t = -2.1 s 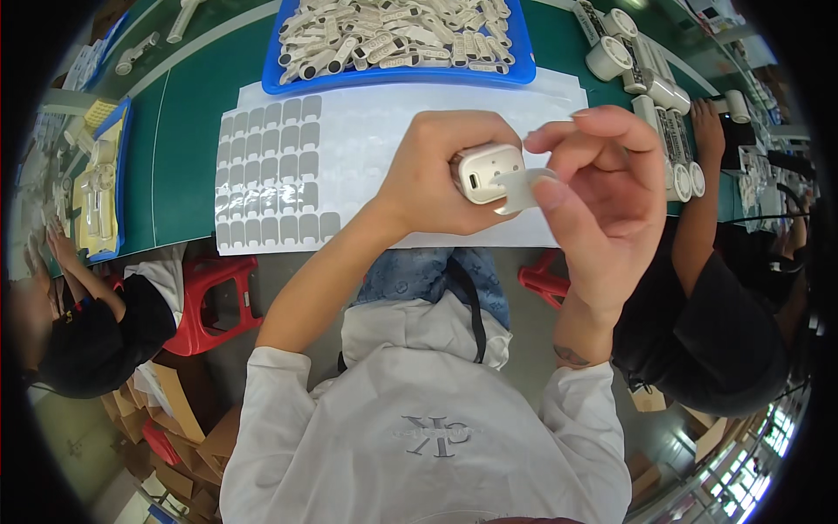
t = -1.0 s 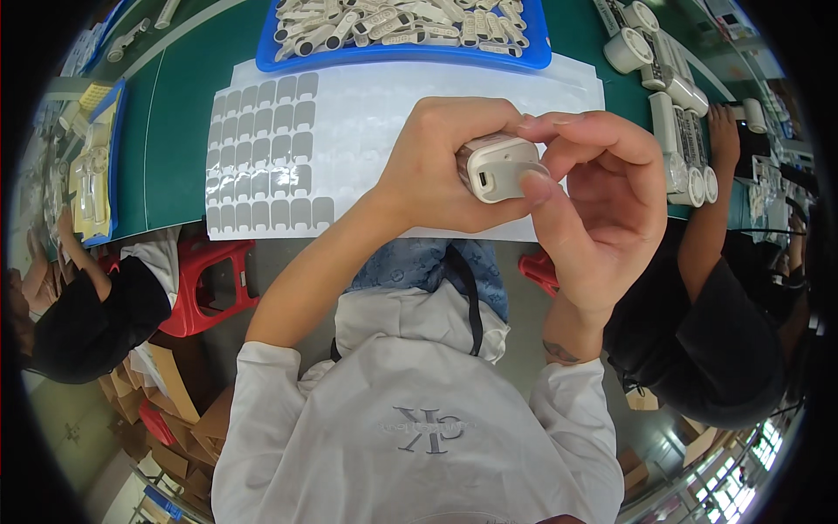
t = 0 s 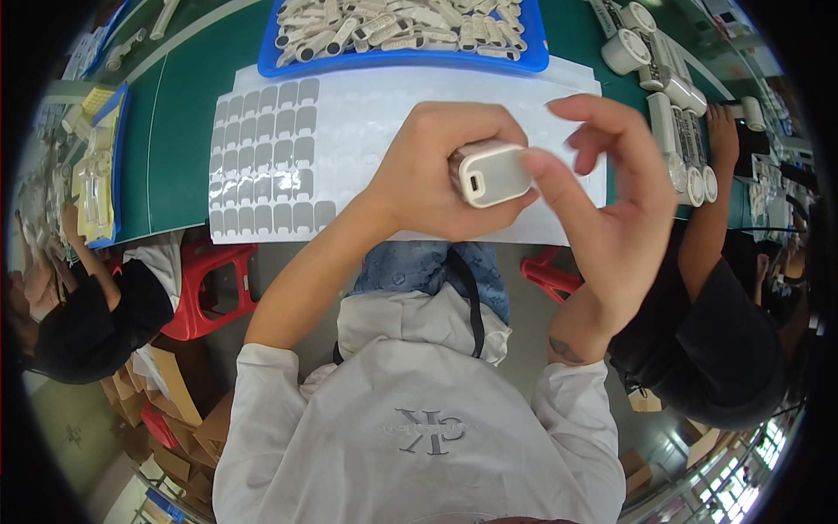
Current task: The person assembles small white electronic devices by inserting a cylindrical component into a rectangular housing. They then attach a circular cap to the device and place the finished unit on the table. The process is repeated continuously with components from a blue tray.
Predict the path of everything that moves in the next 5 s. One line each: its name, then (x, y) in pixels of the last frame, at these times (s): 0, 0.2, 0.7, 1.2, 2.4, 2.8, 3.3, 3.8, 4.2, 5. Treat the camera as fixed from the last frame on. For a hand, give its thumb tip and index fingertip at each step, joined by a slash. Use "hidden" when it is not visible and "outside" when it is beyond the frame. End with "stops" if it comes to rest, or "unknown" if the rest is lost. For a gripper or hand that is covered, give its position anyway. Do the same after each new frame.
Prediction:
white handheld fan: (490, 173) (445, 151) outside outside stops
gray sticker: (499, 174) (462, 136) outside hidden hidden hidden hidden hidden hidden hidden
white handheld fan: (618, 38) (618, 38) (618, 38) (618, 38) (327, 117) (340, 119) (434, 146) (457, 136) (475, 138) (473, 124)
white oblong panel with black circle: hidden hidden hidden hidden hidden hidden (510, 88) (517, 105) (548, 89) (480, 122)
left hand: (510, 199)/(508, 168) (477, 163)/(483, 120) outside (582, 21)/(614, 23) (308, 141)/(274, 68) (320, 135)/(291, 81) (399, 159)/(418, 99) (428, 152)/(426, 114) (441, 151)/(443, 114) (455, 138)/(460, 107)
right hand: (541, 156)/(555, 116) (549, 167)/(550, 140) (585, 200)/(591, 181) (616, 222)/(619, 211) (497, 37)/(484, 21) (497, 31)/(482, 16) (522, 83)/(506, 69) (531, 127)/(528, 100) (557, 97)/(541, 78) (496, 135)/(487, 112)

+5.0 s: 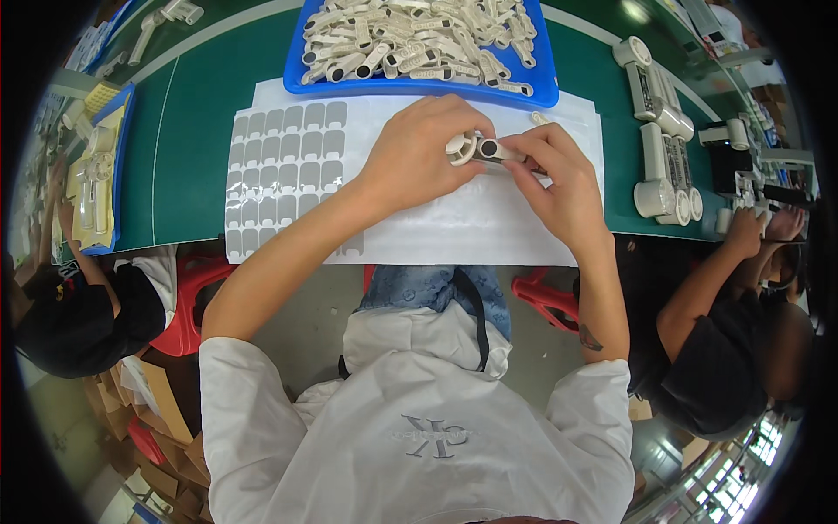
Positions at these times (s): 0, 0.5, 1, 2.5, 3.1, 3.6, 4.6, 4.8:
white handheld fan: (490, 152) (494, 156) (481, 163) (227, 160) (244, 171) (370, 141) (507, 196) (507, 194)
white oblong panel with black circle: (500, 152) (492, 154) (477, 174) hidden hidden hidden hidden hidden
gray sticker: (354, 245) hidden hidden hidden hidden (525, 214) (526, 207) (526, 206)
left hand: (475, 165)/(483, 136) (463, 166)/(476, 144) (464, 178)/(471, 142) (243, 128)/(232, 110) (203, 151)/(234, 118) (415, 134)/(400, 112) (542, 216)/(521, 176) (538, 212)/(520, 176)
right hand: (514, 164)/(507, 143) (504, 163)/(499, 137) (485, 186)/(489, 140) (375, 241)/(363, 218) (352, 251)/(347, 242) (514, 224)/(526, 206) (533, 207)/(578, 116) (532, 208)/(577, 118)

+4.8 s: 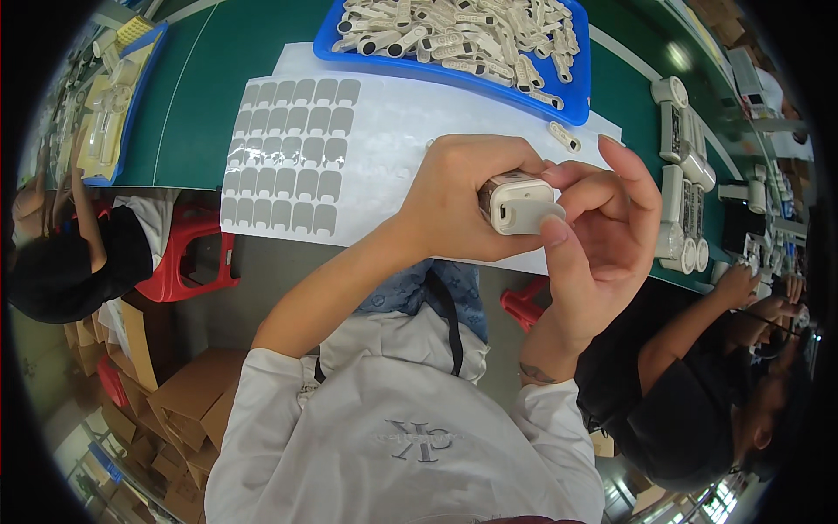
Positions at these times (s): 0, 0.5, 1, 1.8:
left hand: (544, 227)/(533, 187) (546, 232)/(536, 184) (553, 230)/(536, 183) (525, 215)/(526, 184)
right hand: (540, 220)/(605, 137) (539, 220)/(600, 142) (535, 219)/(592, 140) (531, 212)/(538, 168)

